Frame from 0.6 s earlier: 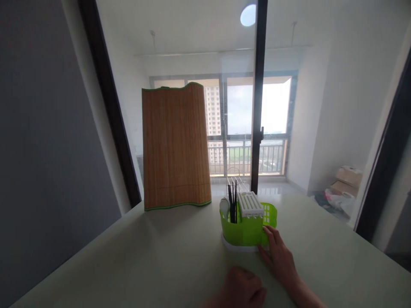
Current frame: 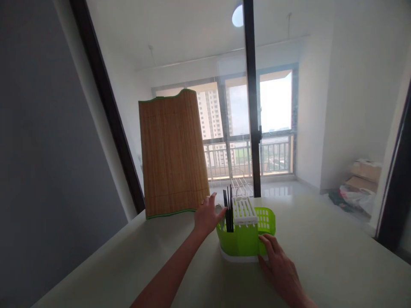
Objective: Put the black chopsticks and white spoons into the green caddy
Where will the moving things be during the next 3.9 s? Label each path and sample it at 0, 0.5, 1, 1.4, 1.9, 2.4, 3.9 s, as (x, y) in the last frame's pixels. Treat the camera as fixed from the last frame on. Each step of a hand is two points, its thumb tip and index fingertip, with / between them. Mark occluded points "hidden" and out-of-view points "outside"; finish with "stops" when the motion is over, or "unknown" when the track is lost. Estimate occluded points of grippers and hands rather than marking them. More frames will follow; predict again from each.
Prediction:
white spoons: (219, 212) (222, 211) (223, 211) (223, 211) (179, 219) (124, 296) (133, 288)
left hand: (224, 207)/(215, 195) (228, 211)/(221, 208) (228, 212)/(223, 207) (227, 208)/(223, 210) (188, 197)/(182, 199) (150, 261)/(151, 260) (234, 191)/(229, 189)
right hand: (265, 255)/(258, 238) (265, 257)/(258, 239) (266, 256)/(260, 240) (266, 255)/(260, 240) (266, 256)/(262, 242) (265, 260)/(266, 243) (266, 255)/(261, 241)

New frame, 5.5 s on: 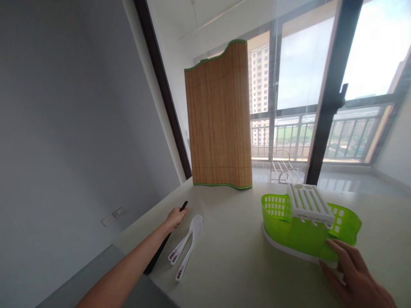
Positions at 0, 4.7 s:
bunch of black chopsticks: (166, 239) (170, 259)
left hand: (190, 207)/(187, 215) (244, 280)/(244, 286)
right hand: (326, 265)/(327, 243) (296, 291)/(291, 301)

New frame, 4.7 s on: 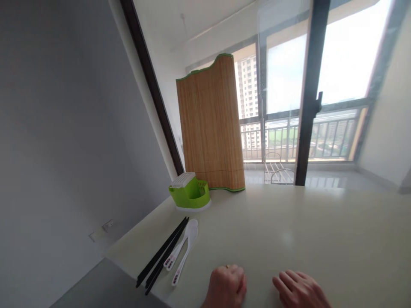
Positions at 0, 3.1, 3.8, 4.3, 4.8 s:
green caddy: (190, 193) (288, 214) (194, 191) (189, 192) (189, 192)
left hand: (239, 279)/(239, 285) (320, 239)/(317, 244) (202, 201)/(200, 198) (190, 255)/(187, 242) (182, 251)/(186, 244)
right hand: (286, 283)/(282, 293) (288, 291)/(284, 296) (286, 292)/(283, 298) (286, 296)/(283, 298) (289, 295)/(283, 295)

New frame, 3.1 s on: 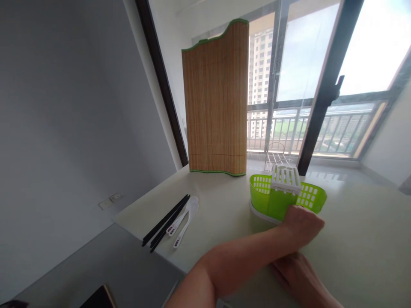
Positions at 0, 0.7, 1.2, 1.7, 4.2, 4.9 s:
green caddy: (284, 198) (195, 172) (190, 172) stops
white spoons: (185, 219) (185, 219) (187, 217) (185, 217) hidden (293, 277)
left hand: (311, 221)/(307, 225) (202, 182)/(200, 179) (189, 227)/(187, 216) (181, 222)/(185, 218) (300, 285)/(290, 259) (176, 225)/(167, 221)
right hand: (275, 261)/(271, 264) (272, 261)/(270, 265) (272, 264)/(269, 266) (275, 264)/(269, 263) (288, 248)/(289, 243) (287, 263)/(282, 255)

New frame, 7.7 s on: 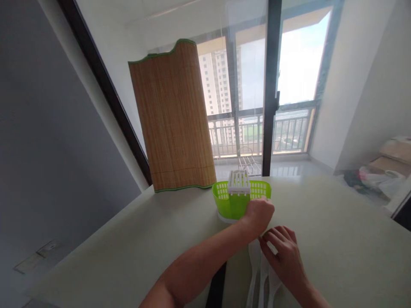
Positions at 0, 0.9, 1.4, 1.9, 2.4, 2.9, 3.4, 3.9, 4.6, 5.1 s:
pair of black chopsticks: hidden hidden (196, 285) (191, 242) (191, 221) (178, 176) (226, 179) (222, 184) stops
left hand: (265, 208)/(266, 208) (217, 267)/(214, 261) (202, 257)/(204, 253) (199, 245)/(201, 242) (198, 219)/(201, 216) (186, 177)/(189, 173) (228, 179)/(231, 180) (226, 197)/(223, 194) (221, 267)/(219, 264) (204, 272)/(204, 268)
right hand: (262, 239)/(264, 246) (226, 271)/(223, 266) (226, 271)/(224, 267) (230, 269)/(227, 264) (231, 257)/(225, 256) (234, 252)/(228, 255) (240, 243)/(234, 245) (245, 238)/(240, 240) (236, 264)/(233, 263) (234, 266)/(233, 267)

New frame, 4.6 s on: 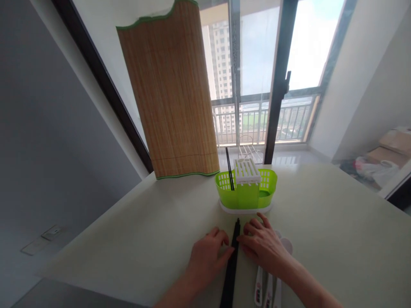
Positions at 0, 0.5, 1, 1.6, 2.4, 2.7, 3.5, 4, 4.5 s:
pair of black chopsticks: hidden (209, 265) (198, 236) (218, 213) (188, 165) (224, 164) (229, 171) stops
left hand: (229, 248)/(227, 245) (212, 252)/(211, 249) (194, 242)/(201, 243) (220, 218)/(221, 220) (199, 175)/(200, 171) (224, 166)/(223, 169) (229, 175)/(229, 171) (231, 175)/(231, 169) (234, 227)/(229, 225)
right hand: (242, 245)/(240, 244) (241, 246)/(240, 248) (243, 246)/(240, 244) (238, 243)/(231, 233) (240, 239)/(232, 233) (244, 233)/(234, 230) (244, 232)/(240, 236) (244, 233)/(238, 236) (252, 223)/(246, 223)

